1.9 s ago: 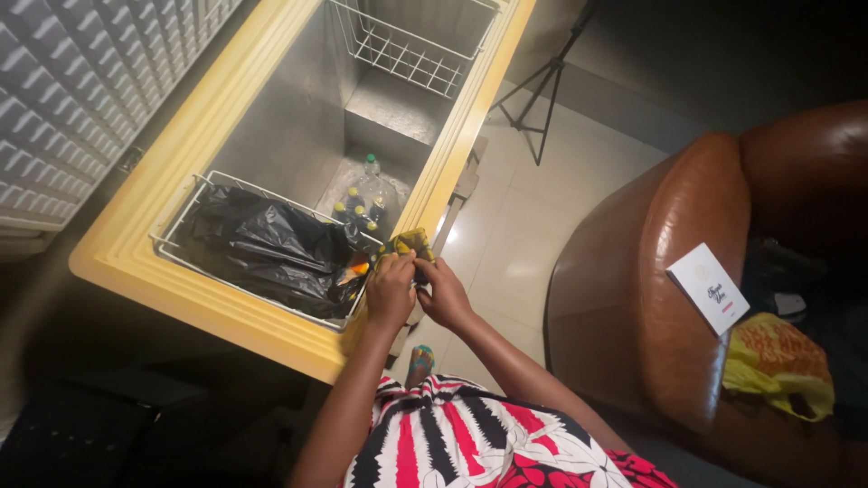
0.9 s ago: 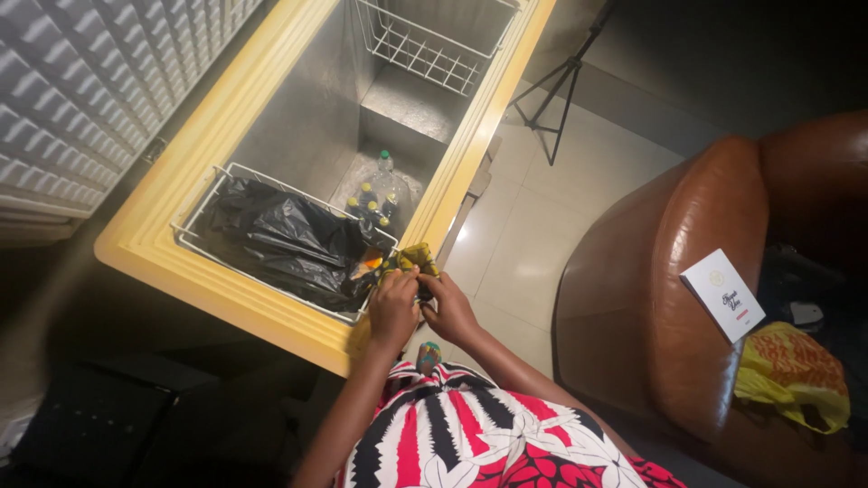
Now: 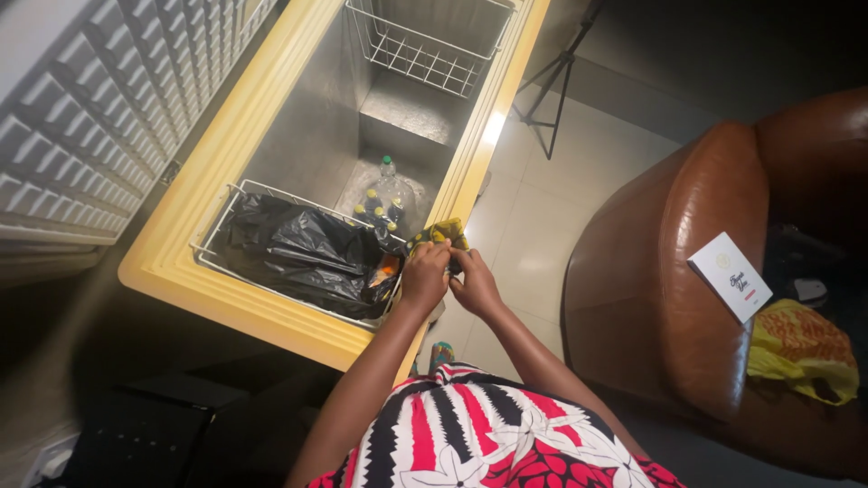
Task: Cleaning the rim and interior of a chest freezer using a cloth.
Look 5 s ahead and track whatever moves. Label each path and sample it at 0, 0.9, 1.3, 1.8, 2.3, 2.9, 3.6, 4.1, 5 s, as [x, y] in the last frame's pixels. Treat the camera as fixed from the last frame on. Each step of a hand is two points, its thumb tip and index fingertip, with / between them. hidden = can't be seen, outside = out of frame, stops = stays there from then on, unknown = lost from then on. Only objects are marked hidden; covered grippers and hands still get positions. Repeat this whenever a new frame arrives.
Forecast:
yellow and dark patterned cloth: [442, 237] [418, 271] [433, 236] [447, 204] [439, 217] [442, 200] [450, 199] [432, 235] [431, 225]
left hand: [444, 273]/[450, 248] [430, 301]/[430, 291] [446, 263]/[445, 252] [460, 232]/[460, 221] [455, 248]/[454, 233] [459, 229]/[458, 214] [461, 231]/[461, 219] [446, 267]/[446, 255] [445, 251]/[444, 245]
right hand: [451, 279]/[450, 250] [438, 306]/[430, 283] [456, 268]/[446, 244] [473, 237]/[461, 212] [468, 251]/[454, 227] [472, 230]/[459, 208] [475, 227]/[461, 209] [458, 262]/[447, 246] [453, 249]/[446, 235]

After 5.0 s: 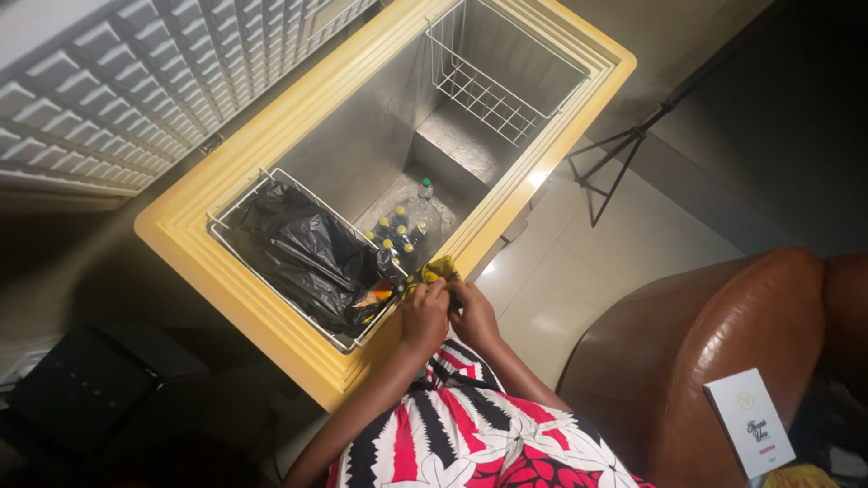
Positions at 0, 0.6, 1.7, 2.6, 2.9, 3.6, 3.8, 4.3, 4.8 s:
yellow and dark patterned cloth: [435, 274] [460, 237] [478, 221] [441, 281] [425, 303] [432, 289] [441, 277] [461, 249] [482, 231]
left hand: [442, 304]/[443, 297] [464, 266]/[468, 260] [478, 254]/[484, 238] [442, 317]/[446, 302] [429, 340]/[432, 318] [440, 321]/[443, 300] [447, 306]/[450, 289] [468, 276]/[470, 261] [491, 254]/[492, 242]
right hand: [450, 304]/[447, 288] [475, 266]/[471, 250] [487, 250]/[486, 234] [453, 320]/[450, 297] [451, 343]/[445, 315] [460, 321]/[460, 294] [470, 311]/[469, 284] [495, 293]/[491, 265] [510, 274]/[500, 247]

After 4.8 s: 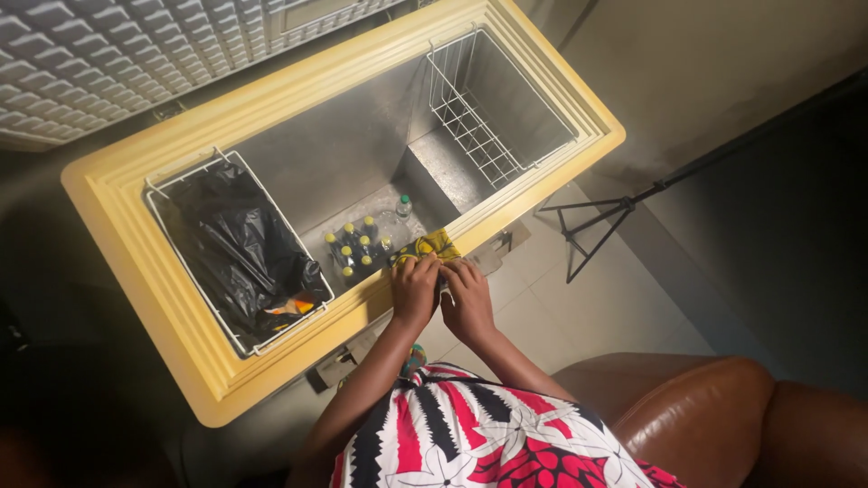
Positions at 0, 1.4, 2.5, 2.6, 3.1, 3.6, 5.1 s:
yellow and dark patterned cloth: [427, 249] [414, 266] [443, 245] [436, 251] [424, 283] [466, 259] [477, 266]
left hand: [434, 274]/[438, 263] [384, 312]/[383, 308] [376, 319]/[375, 317] [376, 320]/[375, 318] [382, 317]/[381, 315] [405, 307]/[405, 304] [414, 304]/[414, 299]
right hand: [446, 297]/[440, 268] [413, 294]/[405, 277] [448, 262]/[434, 250] [442, 269]/[425, 256] [435, 308]/[418, 293] [473, 277]/[460, 263] [486, 288]/[481, 269]

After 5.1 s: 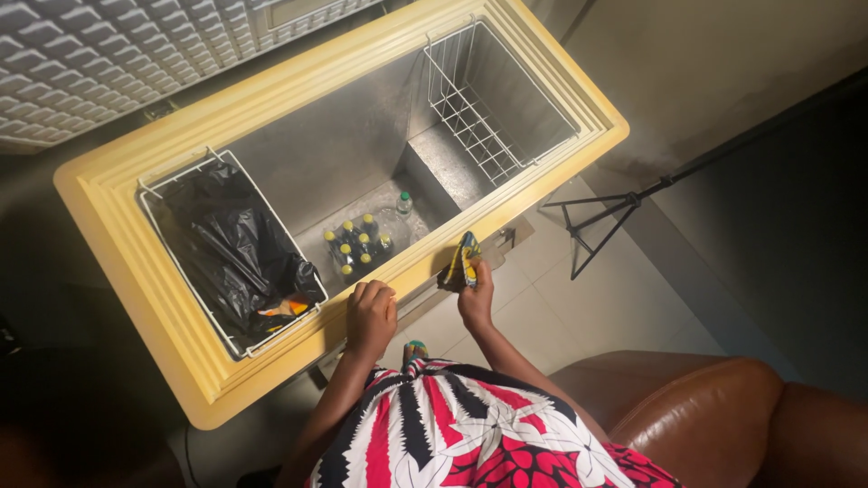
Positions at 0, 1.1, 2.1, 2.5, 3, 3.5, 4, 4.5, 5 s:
yellow and dark patterned cloth: [462, 263] [432, 286] [452, 276] [411, 300] [398, 310] [405, 301] [399, 307] [436, 277] [412, 291]
left hand: [394, 300]/[393, 296] [387, 312]/[387, 308] [370, 329]/[371, 326] [369, 331]/[369, 327] [368, 331]/[371, 324] [377, 331]/[375, 326] [374, 330]/[373, 324] [377, 324]/[373, 320] [378, 311]/[372, 311]
right hand: [471, 285]/[466, 266] [428, 295]/[432, 277] [450, 279]/[459, 265] [404, 306]/[416, 290] [389, 317]/[397, 301] [398, 308]/[410, 291] [387, 317]/[392, 302] [429, 279]/[437, 263] [405, 293]/[403, 283]

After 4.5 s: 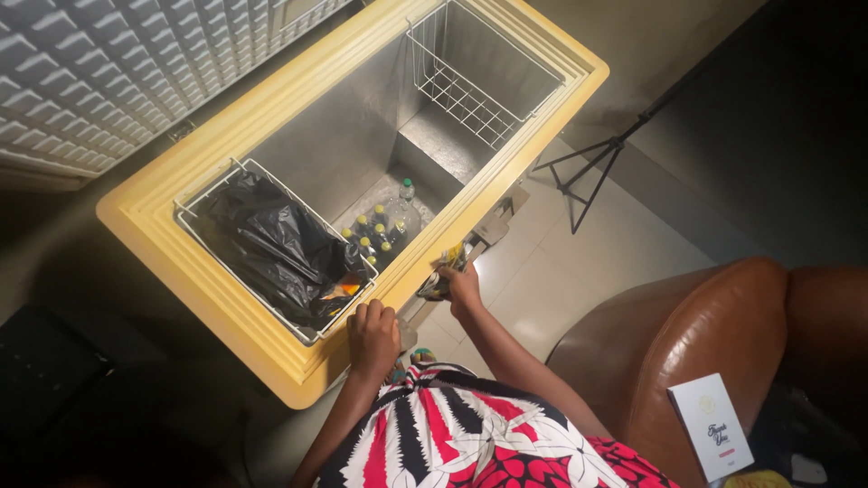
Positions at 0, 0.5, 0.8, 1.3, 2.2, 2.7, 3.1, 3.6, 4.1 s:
yellow and dark patterned cloth: [446, 267] [425, 285] [413, 295] [431, 280] [388, 336] [412, 315] [397, 335] [374, 353] [381, 339]
left hand: [397, 322]/[392, 319] [396, 310]/[390, 311] [393, 310]/[386, 310] [392, 324]/[386, 322] [373, 350]/[368, 345] [365, 355]/[361, 351] [364, 357]/[361, 352] [350, 355]/[353, 349] [341, 366]/[342, 359]
right hand: [440, 271]/[446, 254] [419, 288]/[416, 278] [401, 304]/[400, 294] [424, 281]/[426, 268] [374, 346]/[377, 335] [406, 313]/[415, 304] [388, 337]/[403, 327] [361, 367]/[372, 351] [373, 344]/[388, 335]

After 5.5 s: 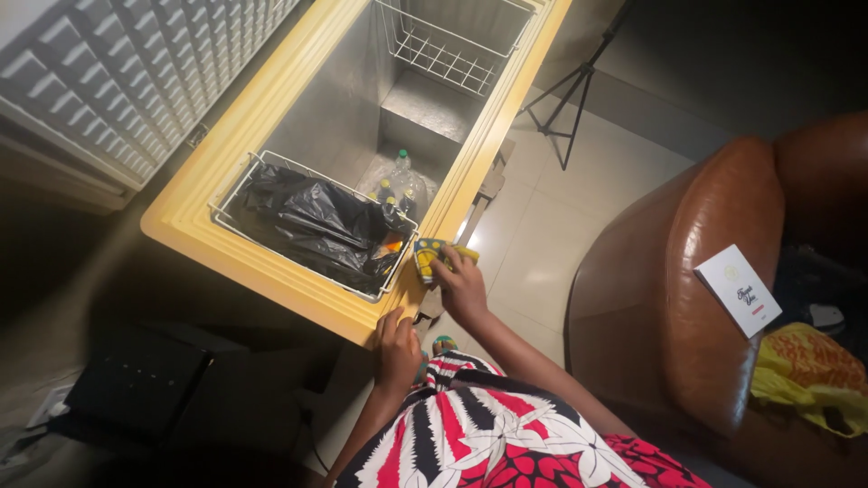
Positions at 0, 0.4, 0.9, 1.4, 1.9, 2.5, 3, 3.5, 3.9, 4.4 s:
yellow and dark patterned cloth: [441, 258] [440, 254] [430, 265] [449, 247] [456, 238] [449, 252] [466, 229] [466, 242] [448, 263] [419, 291]
left hand: [412, 332]/[411, 322] [414, 325]/[412, 316] [434, 302]/[432, 273] [444, 273]/[443, 254] [445, 264]/[439, 232] [443, 284]/[432, 253] [456, 256]/[451, 226] [445, 262]/[447, 236] [432, 287]/[434, 266] [411, 321]/[412, 298]
right hand: [444, 281]/[433, 263] [447, 282]/[434, 261] [441, 305]/[431, 289] [466, 284]/[456, 268] [482, 286]/[468, 274] [478, 293]/[468, 288] [477, 297]/[468, 292] [469, 305]/[461, 298] [452, 310]/[444, 290] [418, 328]/[414, 308]

